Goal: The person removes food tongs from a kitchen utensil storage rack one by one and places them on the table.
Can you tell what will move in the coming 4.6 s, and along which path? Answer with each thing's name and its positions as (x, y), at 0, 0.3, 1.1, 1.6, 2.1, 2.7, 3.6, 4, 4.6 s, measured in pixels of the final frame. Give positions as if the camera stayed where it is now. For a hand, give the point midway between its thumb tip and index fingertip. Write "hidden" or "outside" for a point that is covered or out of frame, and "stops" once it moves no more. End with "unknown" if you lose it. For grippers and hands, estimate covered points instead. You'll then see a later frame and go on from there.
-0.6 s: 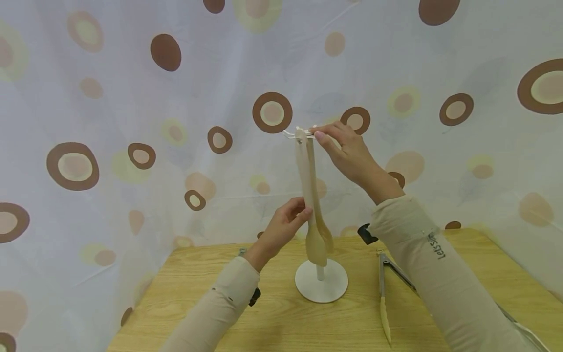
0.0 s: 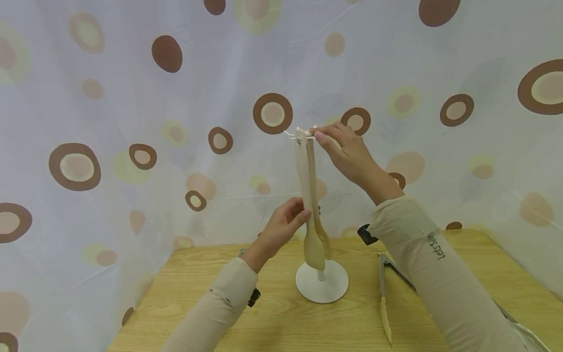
beige plastic food tongs: (310, 204) (307, 204) (305, 204) (303, 203) (298, 203) (286, 204) (274, 216) (273, 226) (275, 243)
left hand: (317, 207) (315, 205) (312, 206) (311, 206) (306, 207) (295, 203) (285, 214) (282, 223) (282, 239)

